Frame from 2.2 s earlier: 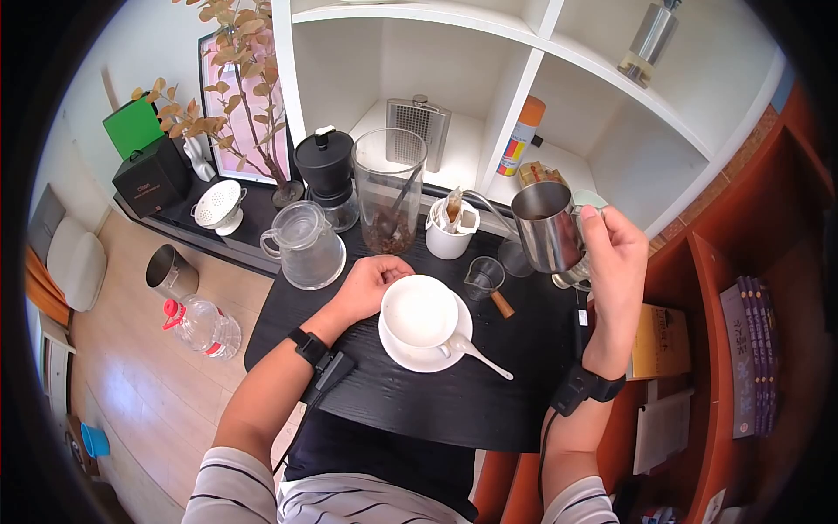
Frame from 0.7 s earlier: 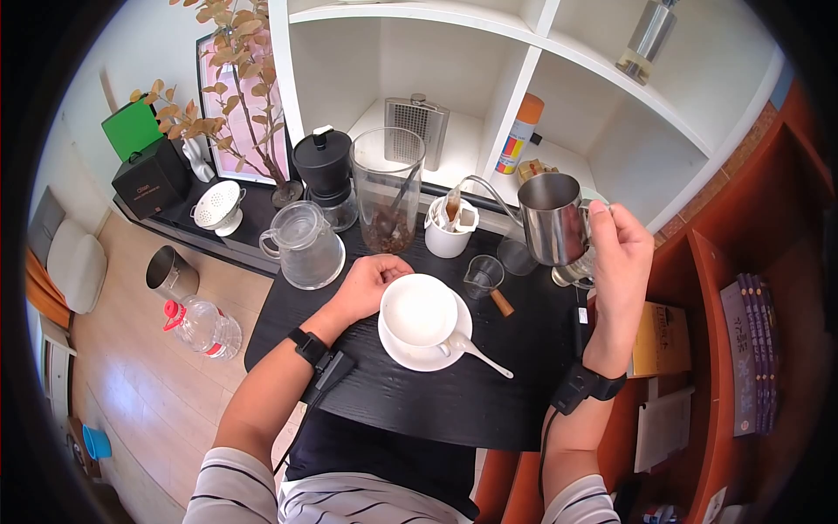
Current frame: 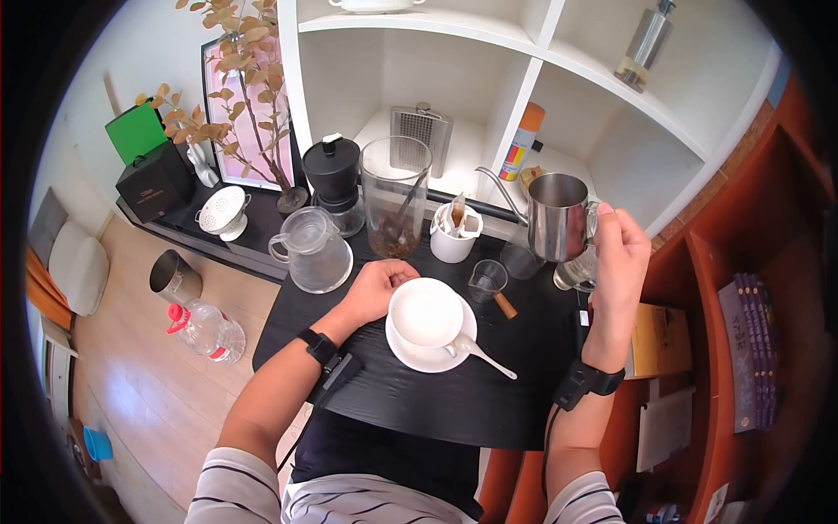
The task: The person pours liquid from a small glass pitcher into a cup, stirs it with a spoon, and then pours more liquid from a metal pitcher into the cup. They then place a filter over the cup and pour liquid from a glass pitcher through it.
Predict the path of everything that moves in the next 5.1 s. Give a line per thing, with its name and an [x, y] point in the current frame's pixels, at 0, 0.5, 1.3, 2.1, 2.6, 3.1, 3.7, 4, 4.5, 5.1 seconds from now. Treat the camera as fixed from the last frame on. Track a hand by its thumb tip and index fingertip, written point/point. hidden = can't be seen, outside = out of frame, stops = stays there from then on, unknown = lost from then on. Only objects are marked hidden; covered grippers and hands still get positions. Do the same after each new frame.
steel gooseneck kettle: [558, 217] [569, 276] [559, 358] [558, 352] [558, 352] [561, 351] [559, 350] [557, 351] [554, 357] [560, 366]
right hand: [600, 204]/[599, 238] [626, 282]/[612, 305] [589, 380]/[577, 400] [583, 373]/[566, 379] [581, 372]/[561, 379] [584, 373]/[570, 378] [580, 374]/[568, 376] [581, 375]/[566, 381] [579, 374]/[570, 390] [591, 382]/[583, 405]

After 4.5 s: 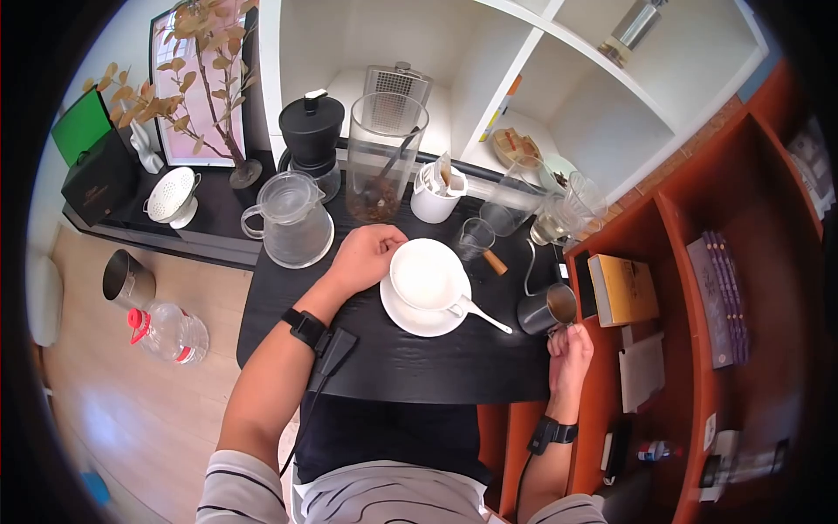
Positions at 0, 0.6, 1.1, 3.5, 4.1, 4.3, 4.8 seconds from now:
steel gooseneck kettle: [546, 309] [555, 317] [563, 308] [592, 267] [593, 263] [594, 260] [585, 264]
right hand: [572, 323]/[565, 339] [586, 329]/[581, 351] [600, 315]/[595, 338] [631, 257]/[635, 288] [633, 252]/[637, 283] [635, 249]/[638, 280] [622, 249]/[628, 281]

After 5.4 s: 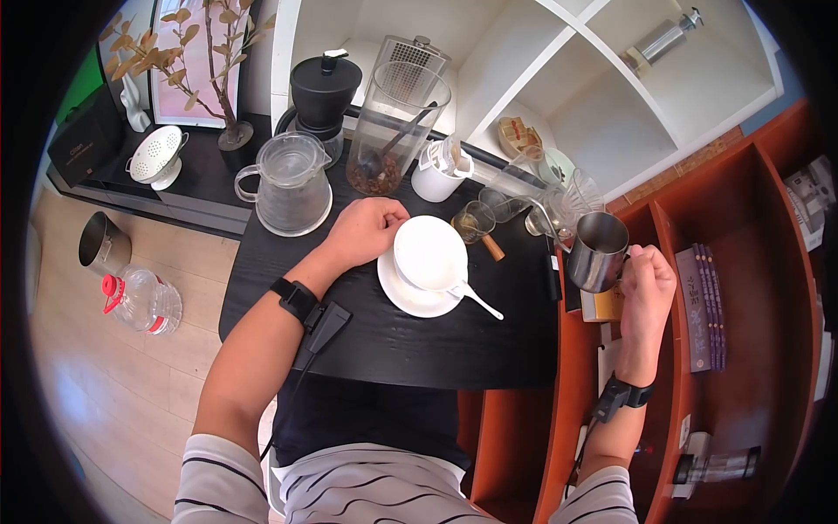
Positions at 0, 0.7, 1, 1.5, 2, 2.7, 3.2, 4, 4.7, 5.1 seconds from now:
steel gooseneck kettle: [597, 252] [582, 257] [566, 264] [584, 258] [577, 259] [550, 281] [534, 271] [533, 262] stops
right hand: [636, 244]/[637, 273] [620, 249]/[620, 278] [600, 252]/[603, 281] [622, 254]/[619, 279] [613, 256]/[612, 282] [581, 295]/[575, 316] [559, 285]/[550, 298] [563, 280]/[553, 281] [499, 300]/[510, 292] [490, 308]/[502, 300]

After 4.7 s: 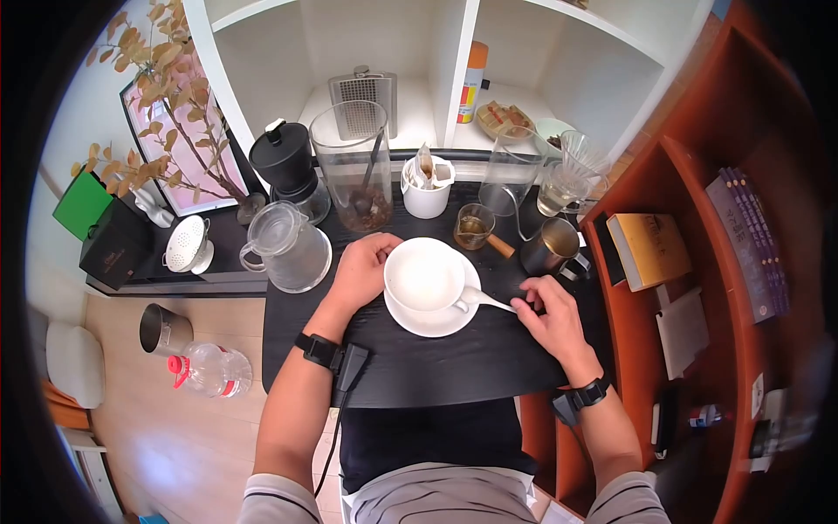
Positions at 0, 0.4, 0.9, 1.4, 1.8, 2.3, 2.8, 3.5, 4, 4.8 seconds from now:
white ceramic spoon: [488, 301] [492, 300] [493, 296] [493, 295] [495, 296] [498, 298] [500, 297] [503, 295] [493, 292] [499, 266]
right hand: [516, 300]/[526, 288] [510, 310]/[520, 298] [511, 312]/[520, 304] [511, 312]/[519, 305] [511, 312]/[521, 304] [507, 314]/[520, 302] [467, 300]/[476, 294] [484, 291]/[493, 287] [507, 286]/[517, 283] [518, 290]/[523, 286]

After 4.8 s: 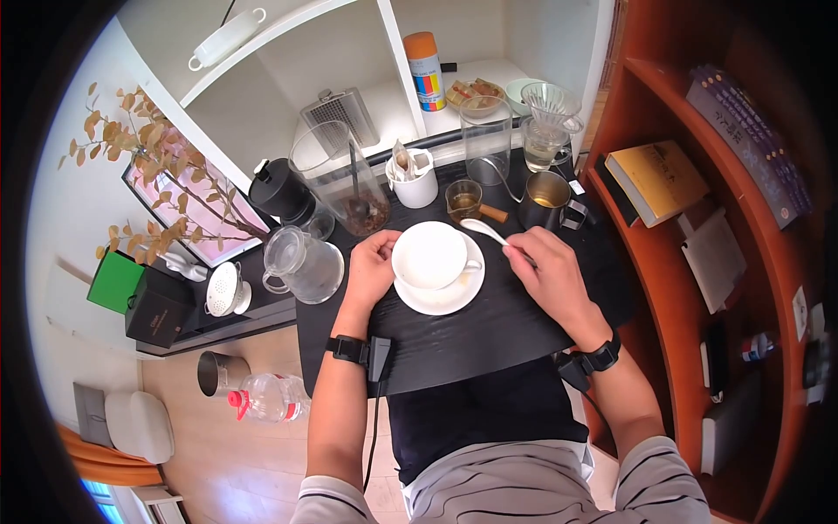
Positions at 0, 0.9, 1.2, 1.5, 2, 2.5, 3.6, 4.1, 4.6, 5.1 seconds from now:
small glass pitcher with wooden handle: [463, 202] [463, 202] [462, 201] [461, 201] [444, 182] [422, 191] [420, 197] stops
white ceramic spoon: [488, 232] [460, 260] stops
right hand: [511, 250]/[515, 245] [497, 212]/[505, 208] [490, 220]/[501, 212] [481, 218]/[482, 231] [477, 185]/[470, 198] [463, 189]/[457, 197] [460, 200]/[456, 195] stops

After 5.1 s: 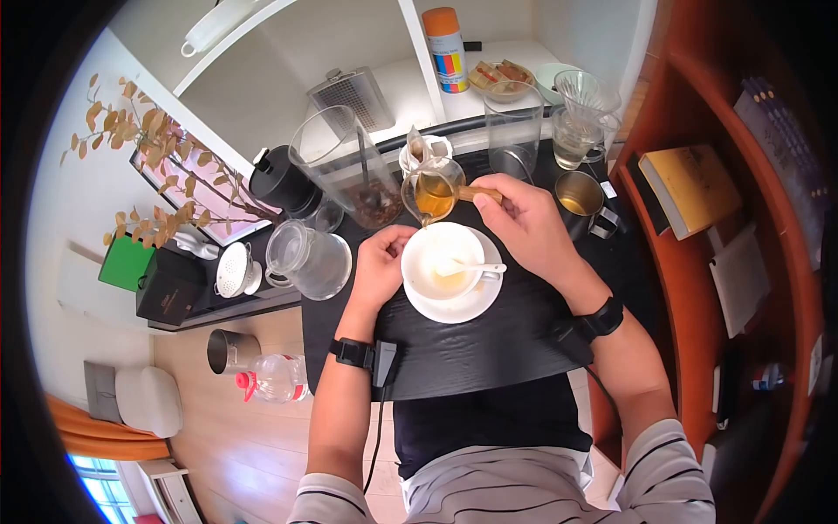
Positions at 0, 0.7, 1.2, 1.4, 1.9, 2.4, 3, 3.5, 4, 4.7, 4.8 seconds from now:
small glass pitcher with wooden handle: [432, 194] [405, 204] [408, 225] [426, 232] [477, 221] [474, 193] [424, 190] [405, 224] [465, 227] [411, 200] [403, 209]
right hand: [478, 202]/[472, 191] [451, 212]/[449, 199] [454, 237]/[452, 220] [475, 246]/[471, 228] [521, 239]/[520, 223] [515, 206]/[513, 194] [463, 198]/[462, 183] [447, 235]/[446, 214] [509, 244]/[507, 223] [454, 210]/[452, 188] [447, 216]/[442, 194]

